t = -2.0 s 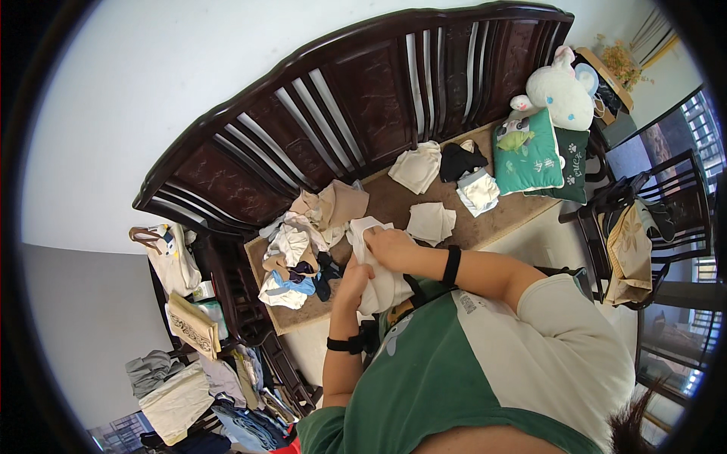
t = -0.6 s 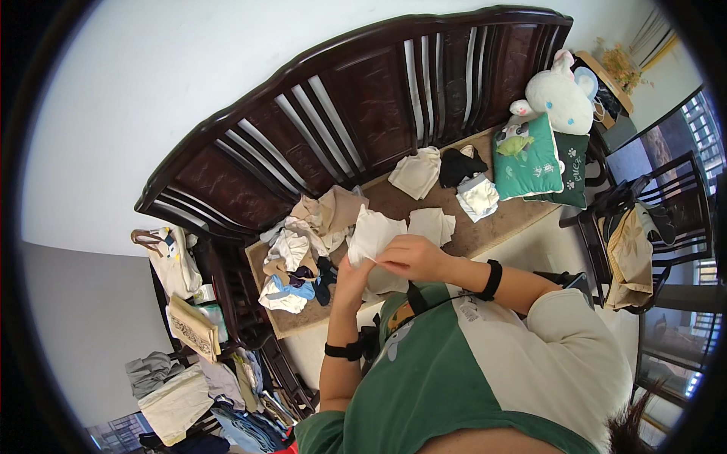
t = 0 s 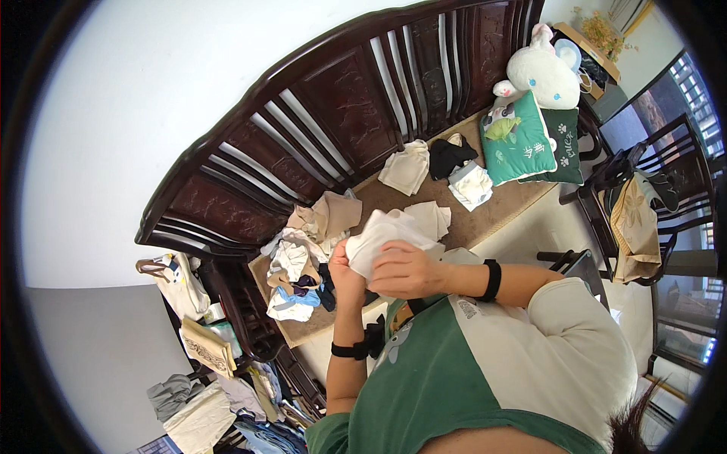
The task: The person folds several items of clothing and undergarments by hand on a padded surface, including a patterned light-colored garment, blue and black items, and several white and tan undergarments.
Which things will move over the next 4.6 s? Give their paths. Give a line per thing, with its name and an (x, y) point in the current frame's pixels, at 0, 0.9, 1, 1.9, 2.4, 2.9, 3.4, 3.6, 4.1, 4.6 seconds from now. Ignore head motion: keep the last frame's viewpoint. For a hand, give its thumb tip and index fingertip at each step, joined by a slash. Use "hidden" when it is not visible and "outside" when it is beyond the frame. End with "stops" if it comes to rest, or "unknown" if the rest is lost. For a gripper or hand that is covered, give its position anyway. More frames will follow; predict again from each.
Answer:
white bra top: (386, 238) (364, 258) (358, 258) (369, 238) (355, 239) (366, 264) (387, 263) (375, 249) (385, 258) (381, 238)
left hand: (366, 246)/(362, 237) (345, 249)/(334, 236) (340, 252)/(327, 240) (367, 264)/(361, 247) (357, 249)/(322, 231) (328, 255)/(326, 239) (315, 266)/(338, 279) (308, 281)/(347, 272) (344, 253)/(356, 240) (328, 241)/(349, 220)
right hand: (384, 287)/(379, 284) (383, 222)/(371, 237) (384, 228)/(373, 244) (374, 198)/(360, 209) (381, 250)/(387, 199) (401, 277)/(385, 270) (399, 247)/(373, 248) (378, 285)/(360, 269) (389, 291)/(377, 269) (437, 208)/(412, 205)

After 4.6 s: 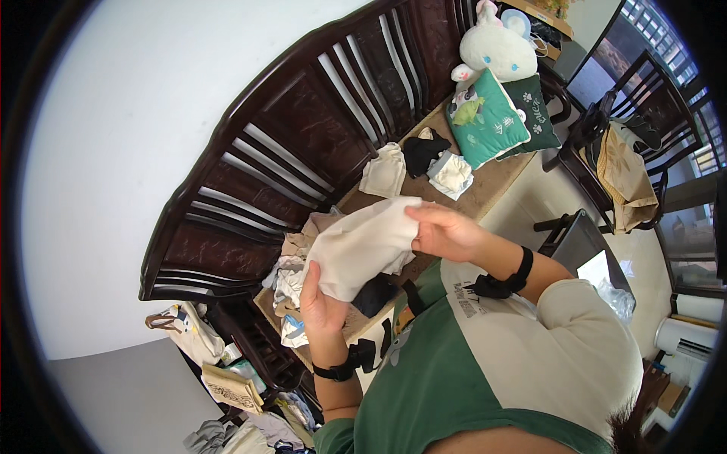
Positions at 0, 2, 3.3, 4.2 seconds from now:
white bra top: (361, 245) (382, 270) (385, 167) (383, 174)
left hand: (312, 259)/(329, 235) (354, 258)/(364, 249) (374, 170)/(379, 173) (317, 240)/(309, 244)
right hand: (409, 204)/(385, 207) (432, 289)/(426, 287) (455, 170)/(452, 170) (418, 215)/(416, 214)

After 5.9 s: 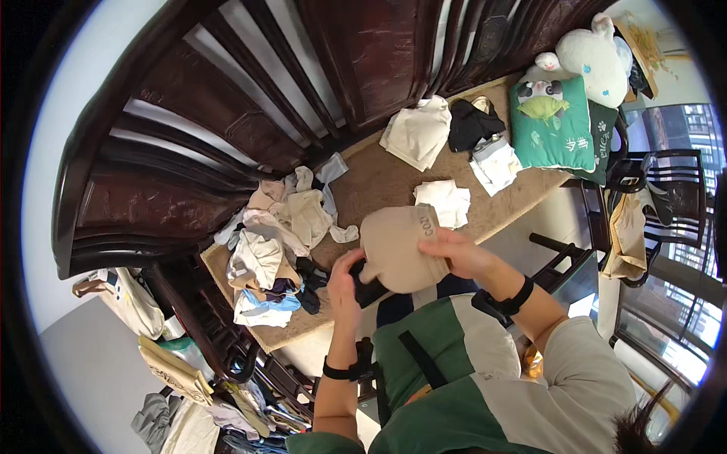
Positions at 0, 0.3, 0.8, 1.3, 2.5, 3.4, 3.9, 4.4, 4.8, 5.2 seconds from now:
tan COZY bra: (402, 247) (406, 268) (421, 285) (446, 238) (406, 313) (402, 287) (423, 249) (437, 193) (456, 174) (443, 138)
left hand: (342, 270)/(345, 248) (362, 267)/(341, 233) (408, 281)/(400, 230) (428, 292)/(428, 252) (394, 293)/(402, 285) (376, 274)/(393, 262) (380, 258)/(403, 245) (436, 197)/(419, 188) (452, 179)/(445, 179) (439, 151)/(426, 148)
right hand: (421, 242)/(402, 231) (443, 321)/(429, 307) (455, 323)/(439, 302) (492, 253)/(490, 227) (417, 385)/(423, 380) (444, 257)/(457, 250) (438, 248)/(432, 240) (464, 203)/(454, 197) (475, 177)/(465, 178) (469, 140)/(462, 138)

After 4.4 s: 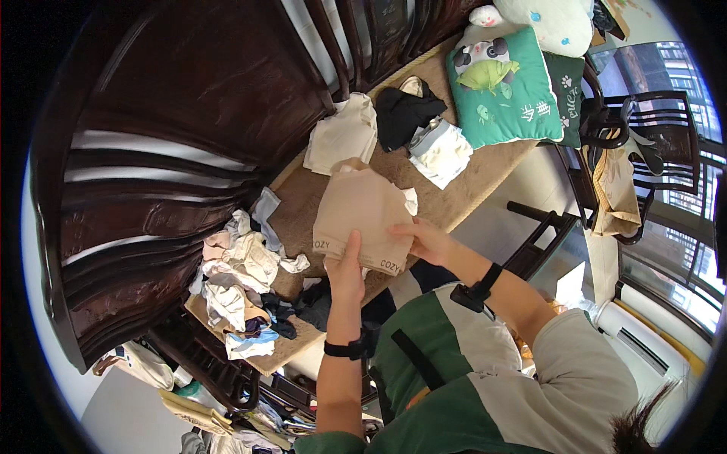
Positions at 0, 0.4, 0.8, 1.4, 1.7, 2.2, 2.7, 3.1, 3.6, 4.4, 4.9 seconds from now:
tan COZY bra: (361, 219) (384, 188) (364, 147) (349, 131) (345, 138) stops
cream lace bra: (254, 260) (254, 260) (254, 260) (254, 260) (254, 260) (255, 260) (215, 309) (233, 338) (295, 355) (282, 344) (297, 383)
left hand: (355, 231)/(342, 218) (375, 199)/(373, 196) (360, 167)/(349, 162) (366, 157)/(346, 141) (311, 212)/(292, 212) (266, 266)/(263, 276) (251, 321)/(230, 322) (255, 335)/(234, 321) (260, 326)/(234, 305) (302, 366)/(287, 331) (304, 379)/(293, 357)
right hand: (393, 226)/(385, 215) (404, 189)/(396, 189) (391, 145)/(386, 141) (372, 136)/(377, 118) (368, 172)/(361, 157) (340, 261)/(337, 257) (265, 306)/(262, 271) (261, 296)/(260, 301) (328, 328)/(331, 306) (339, 356)/(325, 338) (354, 404)/(310, 359)

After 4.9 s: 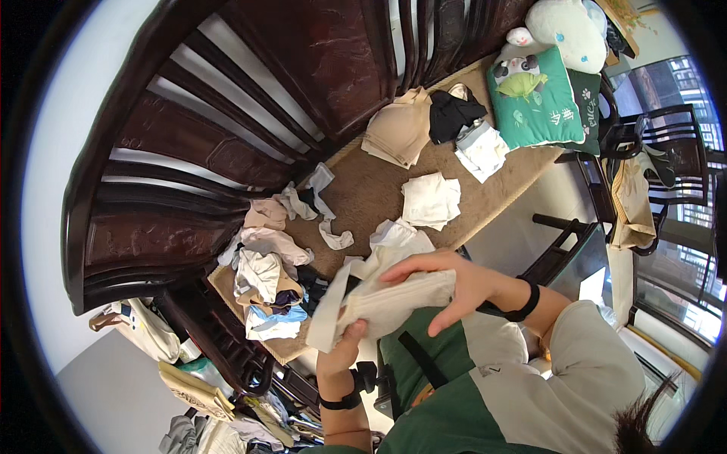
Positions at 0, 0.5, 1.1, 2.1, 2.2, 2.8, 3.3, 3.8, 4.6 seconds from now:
cream lace bra: (381, 291) (354, 307) (346, 307) (394, 259) (393, 256) (426, 232) (437, 185) (387, 210) (345, 183)
small white sock: (334, 238) (334, 238) (334, 238) (334, 238) (334, 238) (334, 238) (336, 232) (319, 255) (319, 255)
light blue-gray sock: (320, 180) (320, 180) (320, 180) (320, 180) (320, 180) (320, 180) (320, 180) (328, 191) (307, 235)
left hand: (363, 319)/(354, 295) (304, 328)/(305, 313) (344, 301)/(362, 280) (389, 267)/(390, 251) (390, 267)/(391, 252) (419, 244)/(415, 238) (364, 227)/(341, 221) (320, 212)/(318, 200) (304, 243)/(284, 240)
right hand: (429, 330)/(391, 273) (373, 352)/(345, 335) (374, 332)/(362, 348) (425, 228)/(407, 235) (422, 214)/(405, 219) (446, 206)/(438, 206) (456, 184)/(446, 181) (411, 206)/(407, 197) (387, 196)/(388, 198)

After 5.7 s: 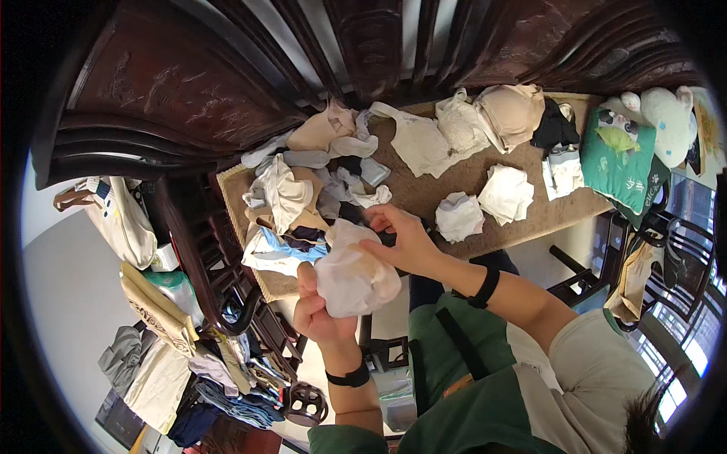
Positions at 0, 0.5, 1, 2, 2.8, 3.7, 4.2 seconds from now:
pale pink underwear: (356, 272) (405, 279) (535, 249) (667, 286) (653, 236) (601, 245) (643, 284)
left hand: (318, 295)/(312, 275) (347, 308)/(342, 246) (444, 277)/(471, 256) (650, 295)/(646, 254) (617, 258)/(607, 263) (553, 246)/(553, 241) (626, 294)/(641, 277)
right hand: (369, 242)/(371, 204) (452, 228)/(437, 216) (577, 198)/(564, 187) (703, 267)/(704, 270) (684, 224)/(689, 229) (654, 211)/(654, 202) (664, 250)/(663, 245)

